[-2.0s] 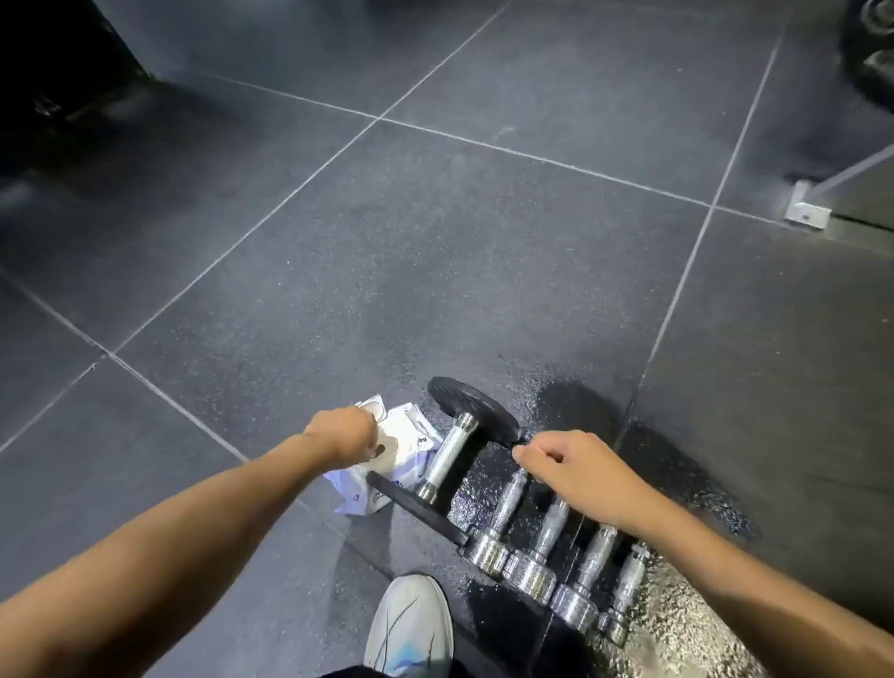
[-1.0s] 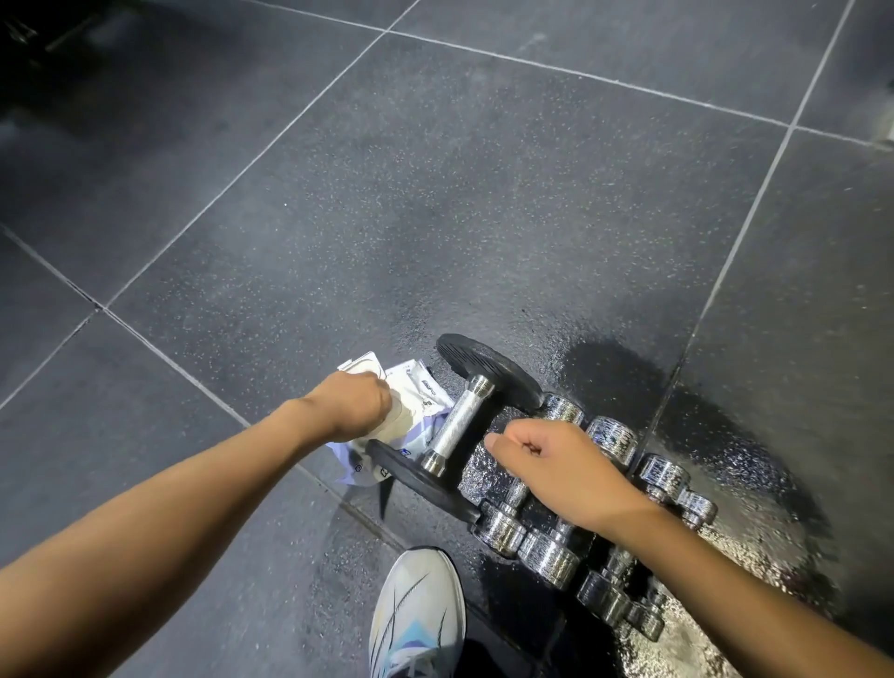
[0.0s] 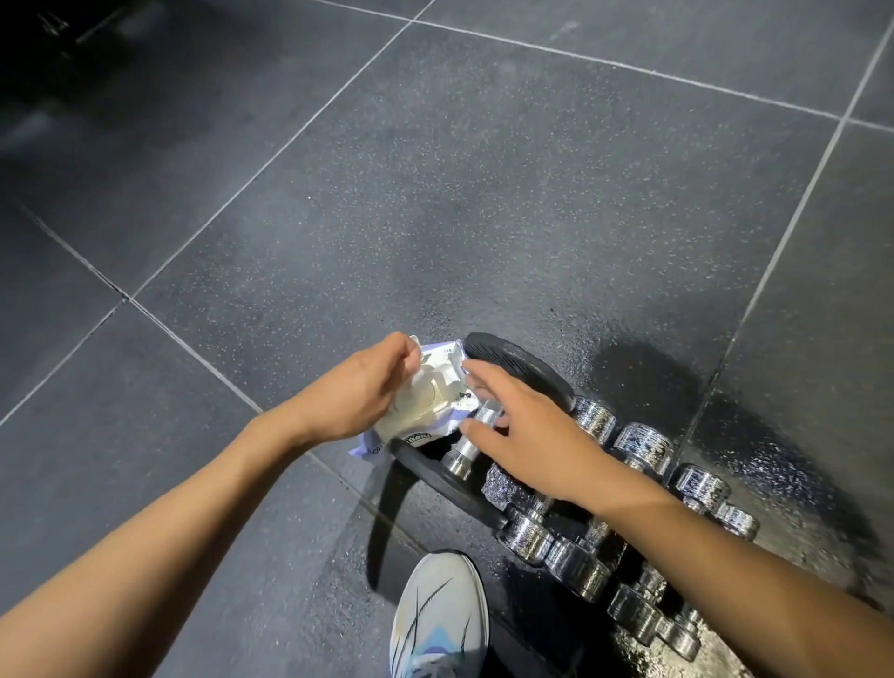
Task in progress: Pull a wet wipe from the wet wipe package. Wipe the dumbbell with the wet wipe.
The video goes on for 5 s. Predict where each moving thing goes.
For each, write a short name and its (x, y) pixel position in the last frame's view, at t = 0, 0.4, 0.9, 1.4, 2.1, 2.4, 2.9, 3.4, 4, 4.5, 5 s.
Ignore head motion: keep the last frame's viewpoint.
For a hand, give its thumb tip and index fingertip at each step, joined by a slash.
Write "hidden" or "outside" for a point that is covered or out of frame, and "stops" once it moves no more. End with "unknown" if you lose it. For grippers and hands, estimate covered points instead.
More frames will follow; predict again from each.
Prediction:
white and purple wet wipe package: (419, 401) (413, 403) (410, 378) stops
white wet wipe: (418, 355) (438, 385) (465, 370) (489, 420) (487, 424) (477, 416) (496, 397) (499, 392) (490, 407) (487, 399) (495, 386)
left hand: (415, 360)/(407, 373) (433, 390)/(437, 384) (407, 362)/(435, 343) (493, 380)/(507, 388) (469, 359)/(453, 346) (454, 402)/(453, 412) (430, 389)/(435, 402) (424, 388)/(431, 406) (418, 391)/(430, 409) stops
right hand: (464, 421)/(462, 360) (453, 391)/(454, 396) (504, 340)/(518, 351) (528, 360)/(536, 374) (530, 408)/(550, 424) (514, 446)/(495, 422) (465, 440)/(461, 439) (485, 434)/(477, 441) (468, 445)/(471, 458) (478, 440)/(462, 440) (485, 433)/(471, 431)

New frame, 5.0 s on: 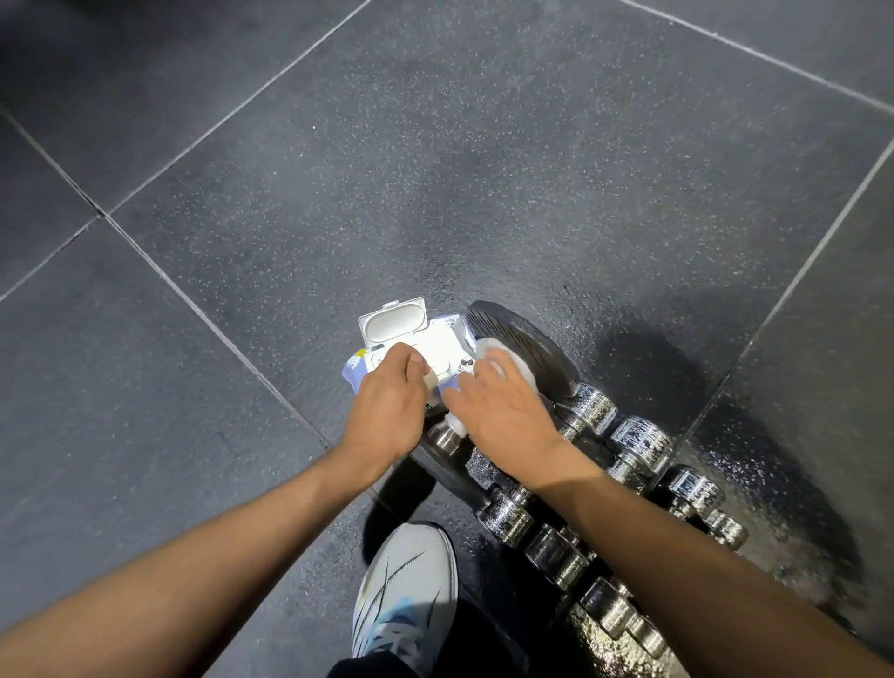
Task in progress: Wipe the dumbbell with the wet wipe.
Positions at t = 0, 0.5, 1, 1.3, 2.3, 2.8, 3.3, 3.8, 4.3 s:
white wet wipe: (497, 361) (509, 356) (671, 70) hidden hidden hidden hidden hidden hidden
black plate dumbbell: (481, 401) (489, 388) (737, 73) hidden hidden hidden hidden hidden hidden
left hand: (410, 354)/(421, 376) (409, 326)/(428, 335) (457, 77)/(566, 179) unknown
right hand: (480, 410)/(465, 405) (469, 412)/(456, 411) outside unknown

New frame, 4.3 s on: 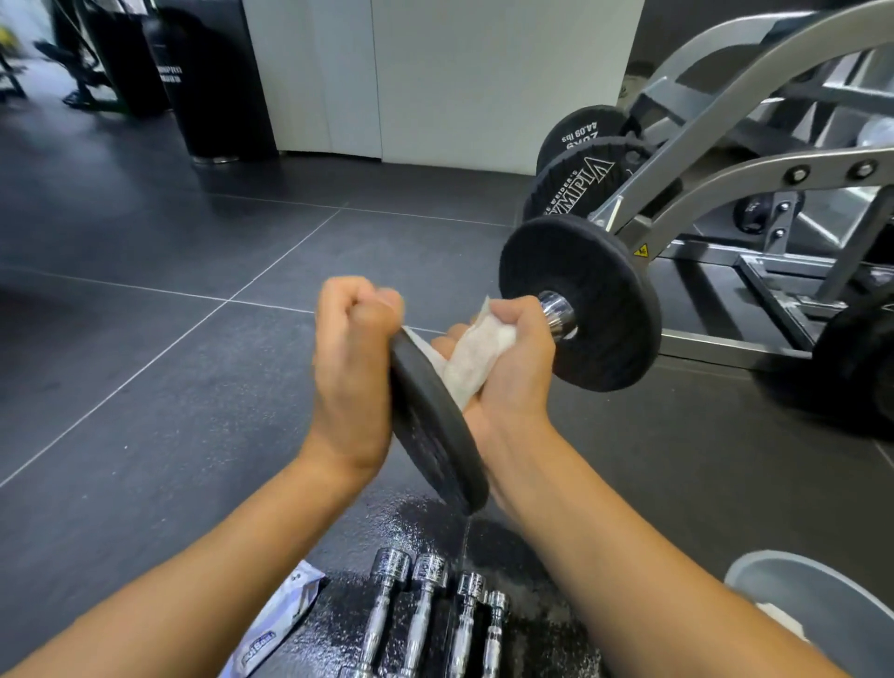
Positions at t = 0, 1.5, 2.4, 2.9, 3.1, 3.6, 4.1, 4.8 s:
white wet wipe: (472, 355) (489, 337) (490, 318) (501, 330) (504, 327) (514, 331) (521, 322) (511, 335)
black plate dumbbell: (503, 356) (495, 336) (502, 320) (512, 332) (518, 332) (522, 335) (534, 334) (520, 341)
left hand: (388, 287)/(373, 319) (348, 294)/(457, 352) (383, 255)/(440, 319) (373, 300)/(488, 362) (419, 294)/(442, 319) (386, 286)/(488, 347) (514, 439)/(511, 390) (527, 457)/(471, 354)
right hand: (486, 303)/(499, 347) (499, 267)/(525, 303) (506, 258)/(526, 294) (510, 271)/(538, 305) (516, 270)/(541, 302) (521, 276)/(551, 305) (532, 269)/(538, 290) (515, 272)/(525, 303)

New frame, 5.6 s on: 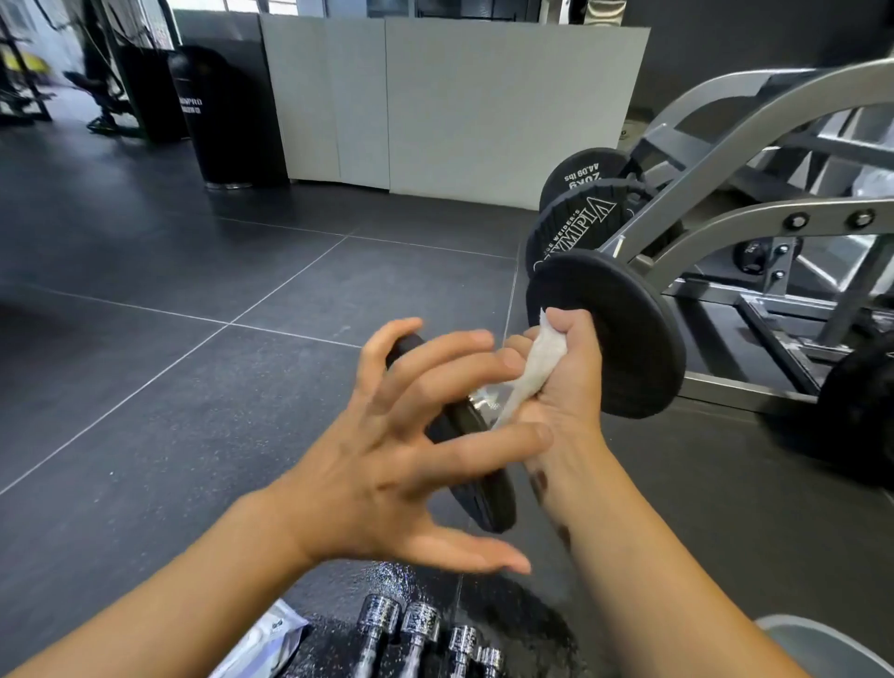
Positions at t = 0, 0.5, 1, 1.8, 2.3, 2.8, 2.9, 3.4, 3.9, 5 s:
white wet wipe: (531, 370) (505, 382) (508, 375) (476, 405) (498, 393) (467, 396) (481, 384) (518, 371) (527, 365) (521, 376)
black plate dumbbell: (525, 382) (510, 387) (519, 382) (496, 396) (502, 403) (488, 388) (499, 386) (520, 365) (532, 374) (552, 372)
left hand: (531, 531)/(517, 398) (413, 334)/(434, 378) (377, 319)/(477, 404) (380, 335)/(456, 396) (470, 527)/(494, 435) (400, 378)/(415, 357) (477, 491)/(434, 340) (408, 344)/(439, 365) (510, 495)/(527, 418) (541, 489)/(490, 335)
right hand: (542, 311)/(560, 353) (516, 315)/(539, 352) (521, 327)/(543, 369) (491, 338)/(502, 377) (492, 347)/(492, 377) (473, 339)/(500, 369) (486, 335)/(511, 363) (532, 291)/(555, 336) (545, 301)/(557, 342) (535, 309)/(529, 354)

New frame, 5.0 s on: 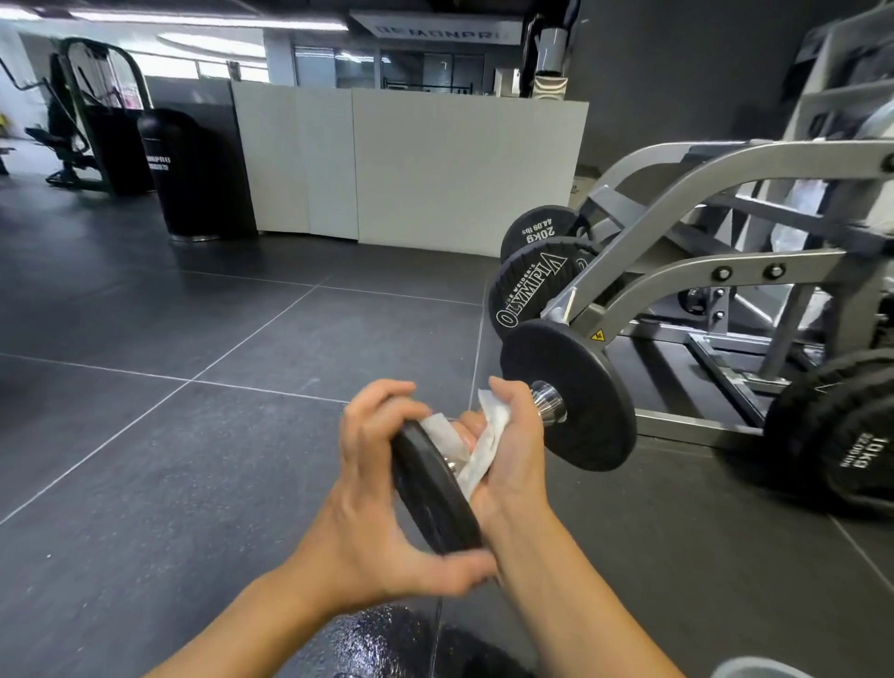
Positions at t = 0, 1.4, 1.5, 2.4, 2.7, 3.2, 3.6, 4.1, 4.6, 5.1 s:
white wet wipe: (475, 442) (474, 439) (474, 435) (459, 461) (446, 472) (463, 437) (457, 455) (453, 444) (464, 442) (425, 450)
black plate dumbbell: (500, 440) (485, 438) (479, 436) (471, 455) (465, 461) (467, 459) (462, 446) (468, 449) (462, 435) (436, 427)
left hand: (491, 559)/(440, 412) (460, 574)/(409, 442) (469, 570)/(439, 474) (464, 594)/(436, 500) (352, 414)/(413, 476) (463, 597)/(469, 497) (337, 398)/(417, 461) (455, 587)/(399, 459) (339, 457)/(386, 472) (416, 527)/(347, 442)
right hand: (485, 378)/(481, 421) (490, 358)/(516, 407) (490, 361)/(513, 409) (471, 385)/(468, 436) (459, 393)/(465, 450) (458, 388)/(432, 417) (466, 376)/(490, 431) (455, 383)/(467, 410) (460, 359)/(476, 395) (402, 409)/(416, 414)

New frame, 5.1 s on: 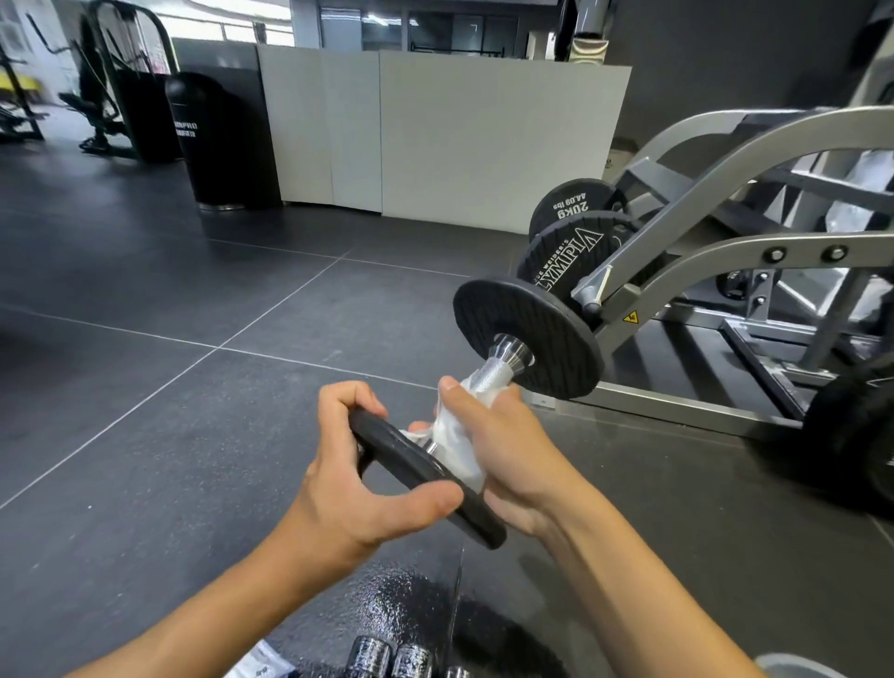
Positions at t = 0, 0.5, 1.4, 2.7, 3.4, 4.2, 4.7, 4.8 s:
white wet wipe: (460, 426) (470, 420) (434, 476) (357, 573) (352, 579) (395, 559) (426, 537) (439, 527)
black plate dumbbell: (475, 404) (490, 401) (414, 447) outside outside outside stops
small chrome dumbbell: (367, 660) (367, 660) (367, 660) (367, 660) (367, 660) (367, 660) (327, 599) (332, 582)
left hand: (457, 508)/(383, 415) (479, 504)/(447, 459) (358, 520)/(360, 509) outside outside outside outside outside
right hand: (438, 384)/(451, 390) (481, 357)/(475, 375) (436, 438)/(414, 437) (350, 521)/(339, 515) (339, 528)/(327, 548) (384, 503)/(377, 530) (421, 483)/(403, 491) (434, 478)/(416, 490)

